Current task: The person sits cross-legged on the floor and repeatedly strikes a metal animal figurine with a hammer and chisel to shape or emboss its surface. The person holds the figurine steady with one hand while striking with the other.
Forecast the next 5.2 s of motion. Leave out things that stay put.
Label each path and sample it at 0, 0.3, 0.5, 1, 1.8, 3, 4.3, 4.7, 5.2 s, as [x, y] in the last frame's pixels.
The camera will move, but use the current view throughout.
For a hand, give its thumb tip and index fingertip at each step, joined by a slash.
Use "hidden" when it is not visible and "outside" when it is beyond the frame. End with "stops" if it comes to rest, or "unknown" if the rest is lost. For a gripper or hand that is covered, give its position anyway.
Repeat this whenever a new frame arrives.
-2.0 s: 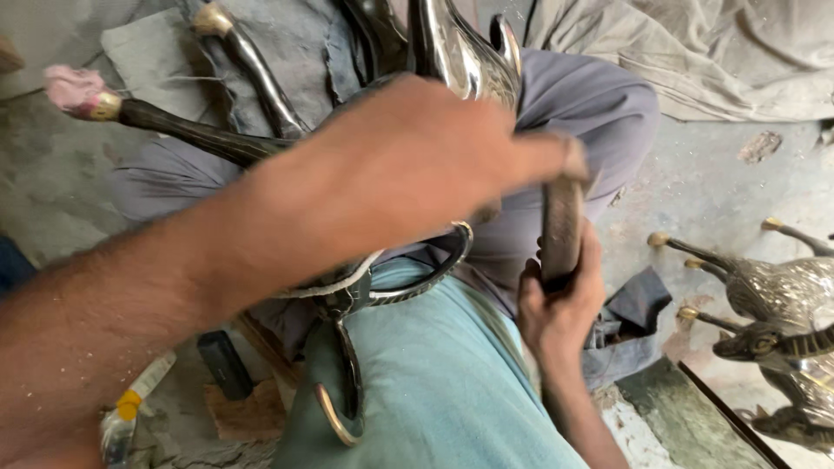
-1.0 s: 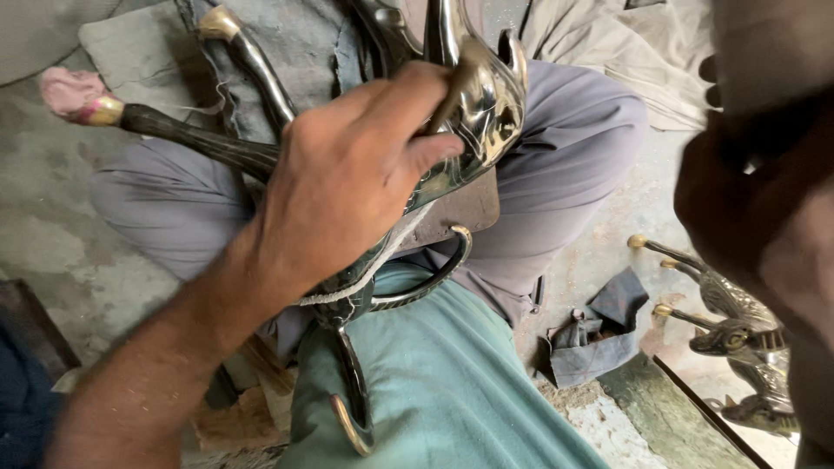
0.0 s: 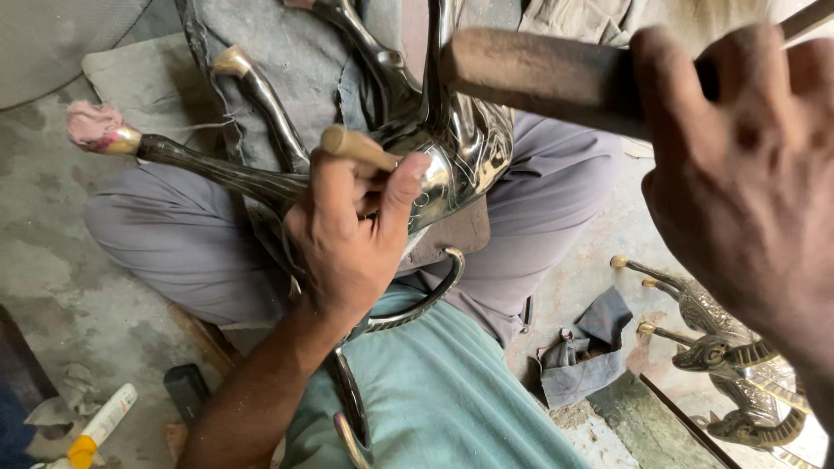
wooden mallet stick: [625, 91] [511, 60] [543, 53] [725, 127] [603, 241] [771, 118] [516, 57] [674, 95] [714, 169]
small chisel: [375, 156] [371, 172] [387, 167] [514, 144] [580, 153] [507, 140] [388, 168] [478, 134] [531, 160]
left hand: [420, 156]/[381, 157] [414, 170]/[380, 176] [427, 175]/[390, 177] [520, 191]/[503, 147] [546, 186]/[558, 134] [496, 195]/[487, 144] [422, 181]/[391, 180] [466, 161]/[460, 150] [490, 162]/[522, 141]
right hand: [691, 108]/[675, 77] [690, 108]/[657, 55] [708, 103]/[668, 34] [781, 162]/[792, 92] [591, 266]/[632, 218] [747, 153]/[740, 105] [625, 20]/outside [731, 116]/[714, 51] [660, 203]/[713, 148]

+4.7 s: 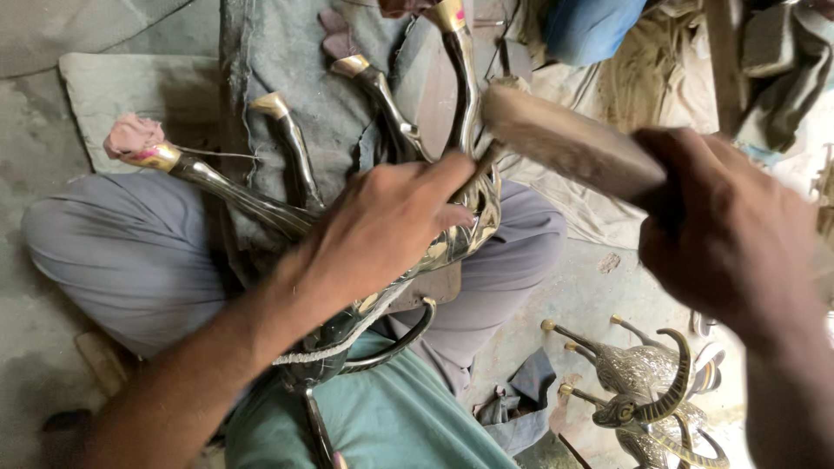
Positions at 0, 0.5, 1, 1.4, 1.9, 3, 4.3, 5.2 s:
wooden mallet stick: [625, 169] [646, 230] [592, 131] [514, 177] [588, 219] [641, 187] [589, 202] [550, 279]
small chisel: [477, 172] [519, 202] [424, 170] [404, 185] [379, 204] [473, 177] [247, 216] [413, 267]
left hand: [464, 194]/[458, 183] [485, 198]/[512, 184] [432, 203]/[420, 173] [409, 234]/[384, 226] [402, 210]/[384, 206] [456, 191]/[464, 169] [288, 212]/[257, 203] [417, 277]/[423, 261]
right hand: [664, 192]/[656, 143] [605, 252]/[645, 214] [639, 143]/[624, 90] [575, 184]/[524, 106] [662, 239]/[640, 173] [642, 213]/[641, 172] [606, 218]/[607, 192] [521, 284]/[562, 259]

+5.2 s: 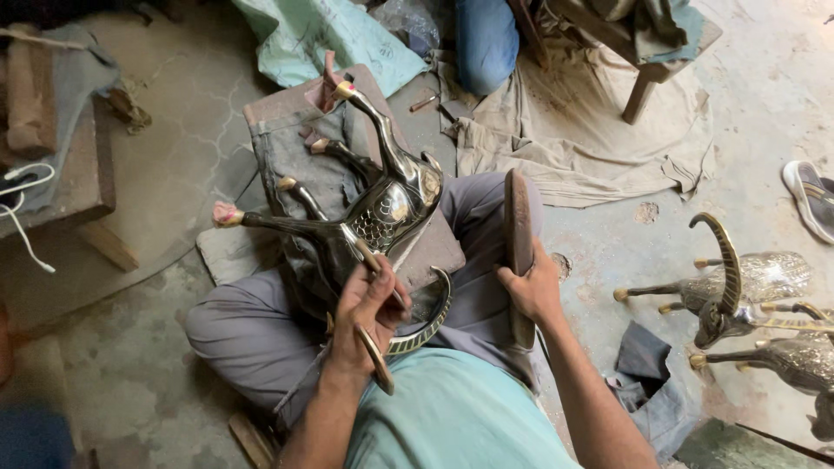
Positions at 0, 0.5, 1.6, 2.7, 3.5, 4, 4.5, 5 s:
wooden mallet stick: [520, 254] [537, 254] [470, 123] [427, 123] [500, 130] [513, 257] [520, 171] [481, 148]
small chisel: [379, 271] [412, 339] [356, 206] [362, 215] [412, 177] [460, 210] [431, 181] [418, 179]
left hand: [381, 273]/[388, 267] [408, 338]/[422, 334] [379, 205]/[354, 213] [386, 209]/[364, 214] [422, 198]/[402, 182] [437, 214]/[442, 204] [435, 200]/[422, 175] [402, 225]/[379, 225]
right hand: [500, 269]/[519, 236] [515, 269]/[528, 249] [498, 133]/[480, 92] [457, 120]/[423, 95] [522, 136]/[493, 98] [510, 271]/[518, 237] [540, 187]/[529, 150] [518, 149]/[484, 110]

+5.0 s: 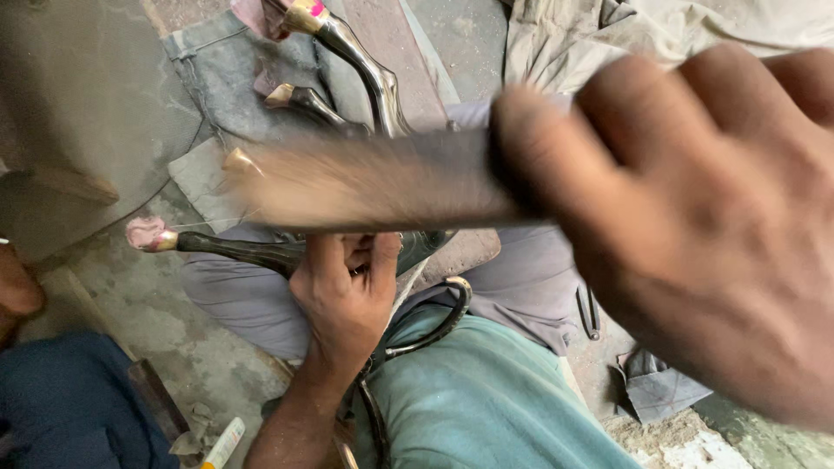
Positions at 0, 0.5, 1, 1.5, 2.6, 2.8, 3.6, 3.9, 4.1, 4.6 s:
wooden mallet stick: [508, 176] [614, 121] [687, 144] [567, 263] [560, 186] [518, 231] [601, 195] [622, 226] [591, 243] [555, 245]
small chisel: [414, 176] [394, 172] [418, 187] [493, 227] hidden hidden [454, 188] [479, 194] [494, 216] [500, 217]
left hand: [395, 231]/[363, 232] [426, 194]/[395, 153] [437, 210]/[419, 158] [461, 224]/[482, 215] [401, 229]/[370, 221] [394, 236]/[360, 230] [458, 215]/[457, 165] [464, 224]/[472, 184] [465, 224]/[493, 205] [476, 219]/[502, 206]
right hand: [583, 176]/[523, 103] [608, 117]/[593, 80] [631, 183]/[659, 119] [548, 287]/[574, 245] [581, 177]/[548, 113] [571, 243]/[556, 159] [613, 222]/[639, 150] [586, 255]/[624, 196] [540, 266]/[572, 232] [532, 270]/[559, 233]

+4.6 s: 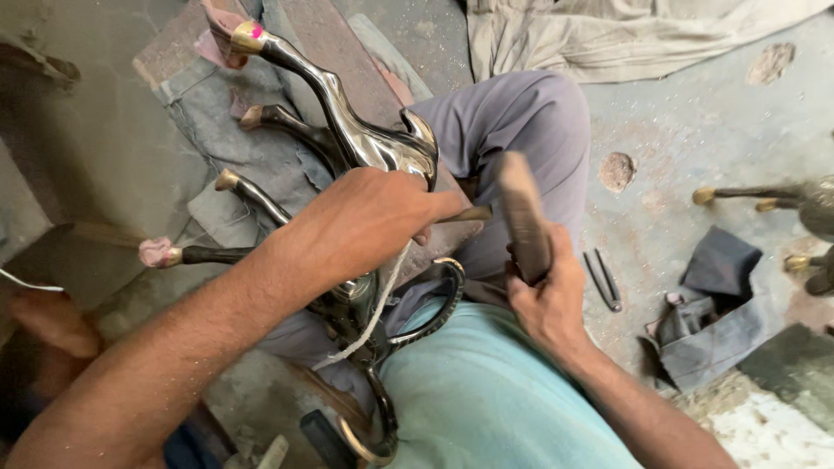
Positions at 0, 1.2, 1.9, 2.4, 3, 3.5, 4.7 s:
wooden mallet stick: [528, 241] [491, 146] [470, 118] [447, 158] [532, 188] [557, 190] [464, 114]
small chisel: [456, 216] [330, 217] [329, 245] [360, 228] [404, 202] [415, 190] [308, 244]
left hand: [434, 221]/[458, 206] [350, 220]/[325, 204] [353, 233]/[333, 244] [366, 239]/[337, 226] [400, 235]/[395, 195] [395, 210]/[397, 183] [327, 233]/[310, 243]
right hand: [510, 268]/[530, 229] [516, 152]/[482, 112] [512, 115]/[471, 87] [484, 160]/[425, 104] [555, 205]/[547, 166] [549, 203]/[550, 173] [492, 103]/[476, 93]

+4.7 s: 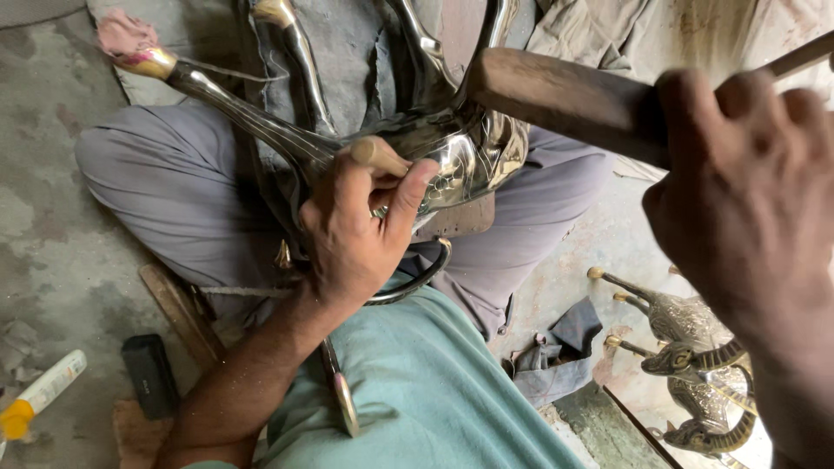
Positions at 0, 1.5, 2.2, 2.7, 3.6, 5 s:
wooden mallet stick: [639, 120] [644, 247] [645, 143] [649, 71] [695, 195] [645, 182]
small chisel: [395, 165] [560, 182] [478, 151] [417, 128] [492, 162] [515, 157]
left hand: [429, 165]/[396, 165] [518, 191]/[534, 171] [439, 184]/[417, 168] [445, 154]/[413, 142] [495, 203]/[489, 158] [501, 193]/[524, 144]
right hand: [678, 127]/[676, 108] [597, 261]/[631, 223] [695, 165]/[703, 96] [681, 107]/[692, 65] [689, 221]/[713, 170] [659, 210]/[676, 169]

